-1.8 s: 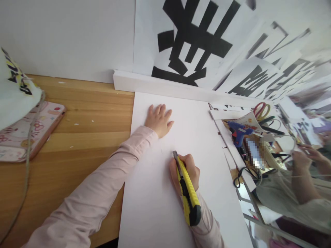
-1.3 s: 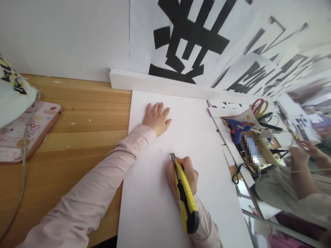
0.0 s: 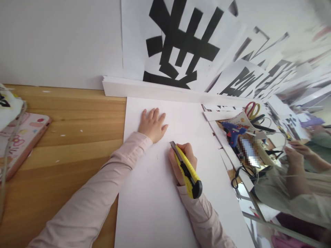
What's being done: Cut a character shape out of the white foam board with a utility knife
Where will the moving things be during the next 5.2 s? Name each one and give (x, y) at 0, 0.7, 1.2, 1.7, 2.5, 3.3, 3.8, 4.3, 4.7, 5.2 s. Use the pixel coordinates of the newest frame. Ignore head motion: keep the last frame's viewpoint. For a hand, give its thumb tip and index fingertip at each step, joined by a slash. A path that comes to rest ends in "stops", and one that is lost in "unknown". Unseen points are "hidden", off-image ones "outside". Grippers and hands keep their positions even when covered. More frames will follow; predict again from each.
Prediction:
yellow and black utility knife: (186, 168) (183, 169) (185, 180) (183, 192) (202, 189) (190, 165) (185, 167) (187, 181) (186, 190) (189, 194)
right hand: (172, 149)/(177, 149) (171, 151)/(178, 156) (171, 159)/(178, 164) (170, 166)/(175, 171) (181, 159)/(183, 162) (174, 145)/(179, 148) (171, 149)/(175, 151) (171, 158)/(176, 161) (171, 164)/(176, 168) (173, 166)/(175, 170)

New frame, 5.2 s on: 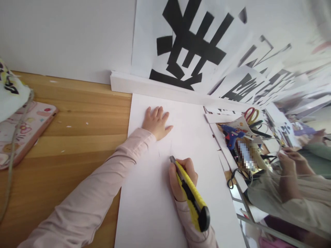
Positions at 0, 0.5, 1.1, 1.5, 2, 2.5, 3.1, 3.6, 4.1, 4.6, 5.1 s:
yellow and black utility knife: (189, 191) (190, 165) (184, 164) (186, 167) (192, 177) (188, 165) (188, 181) (188, 190) (190, 192) (201, 172) (200, 155)
right hand: (174, 164)/(176, 167) (176, 144)/(180, 146) (173, 146)/(177, 148) (173, 149)/(177, 152) (176, 153)/(179, 155) (174, 146)/(177, 147) (173, 157)/(177, 160) (173, 163)/(175, 166) (175, 163)/(178, 168) (177, 154)/(178, 161) (180, 147)/(183, 158)

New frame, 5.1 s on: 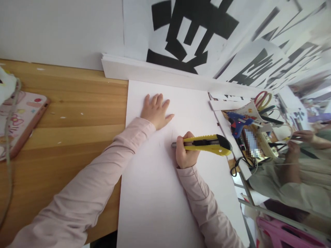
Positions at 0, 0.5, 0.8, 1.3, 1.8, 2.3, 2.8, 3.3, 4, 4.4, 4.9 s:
yellow and black utility knife: (203, 143) (202, 141) (204, 146) (211, 147) (208, 151) (207, 149) (203, 152) (206, 150) (229, 168) (232, 168) (236, 154)
right hand: (181, 136)/(184, 147) (180, 136)/(184, 146) (180, 137)/(185, 148) (184, 135)/(187, 148) (184, 136)/(185, 148) (184, 136)/(184, 148) (182, 138)/(185, 150) (183, 137)/(184, 149) (212, 148)/(202, 152) (220, 153)/(208, 147) (223, 146)/(209, 143)

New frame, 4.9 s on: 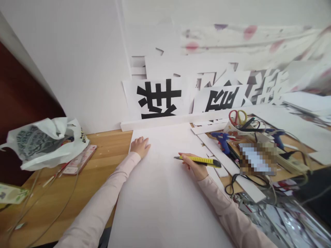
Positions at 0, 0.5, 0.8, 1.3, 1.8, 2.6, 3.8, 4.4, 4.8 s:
yellow and black utility knife: (198, 160) (178, 144) (176, 144) (176, 144) (175, 145) (176, 146) (176, 144) (178, 143) (180, 142)
right hand: (181, 154)/(180, 156) (163, 144)/(171, 148) (162, 144)/(170, 149) (162, 144)/(169, 148) (162, 144)/(169, 149) (161, 146)/(167, 150) (164, 146)/(169, 149) (165, 146)/(170, 149) (165, 142)/(171, 147)

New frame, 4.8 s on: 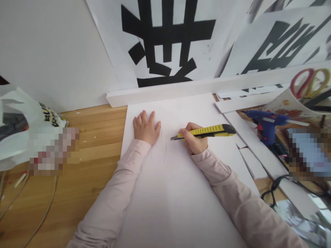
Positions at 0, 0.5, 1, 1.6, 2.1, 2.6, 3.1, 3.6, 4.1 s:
yellow and black utility knife: (204, 132) (196, 133) (194, 134) (198, 134) (195, 134) (196, 135) (200, 135) (202, 136) (195, 134)
right hand: (178, 130)/(187, 138) (171, 133)/(182, 140) (171, 136)/(181, 141) (173, 135)/(185, 141) (169, 133)/(182, 141) (172, 136)/(182, 142) (177, 136)/(185, 142) (178, 133)/(186, 141) (169, 133)/(180, 141)

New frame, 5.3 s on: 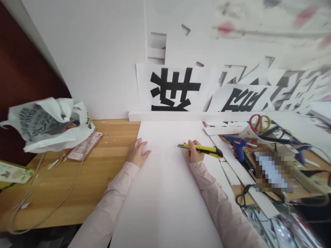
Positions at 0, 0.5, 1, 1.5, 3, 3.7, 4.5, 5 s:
yellow and black utility knife: (202, 149) (212, 166) (199, 188) (174, 185) (165, 198) (166, 198) (166, 197) (162, 198)
left hand: (148, 150)/(147, 143) (144, 152)/(145, 145) (149, 145)/(149, 139) (150, 141)/(150, 135) (150, 142)/(150, 135) (149, 139)/(153, 140) (149, 144)/(152, 147) (150, 144)/(152, 146)
right hand: (189, 139)/(191, 150) (200, 153)/(194, 154) (176, 174)/(183, 173) (159, 169)/(163, 170) (158, 175)/(159, 174) (158, 175)/(159, 174) (158, 174)/(160, 174) (157, 175)/(157, 175)

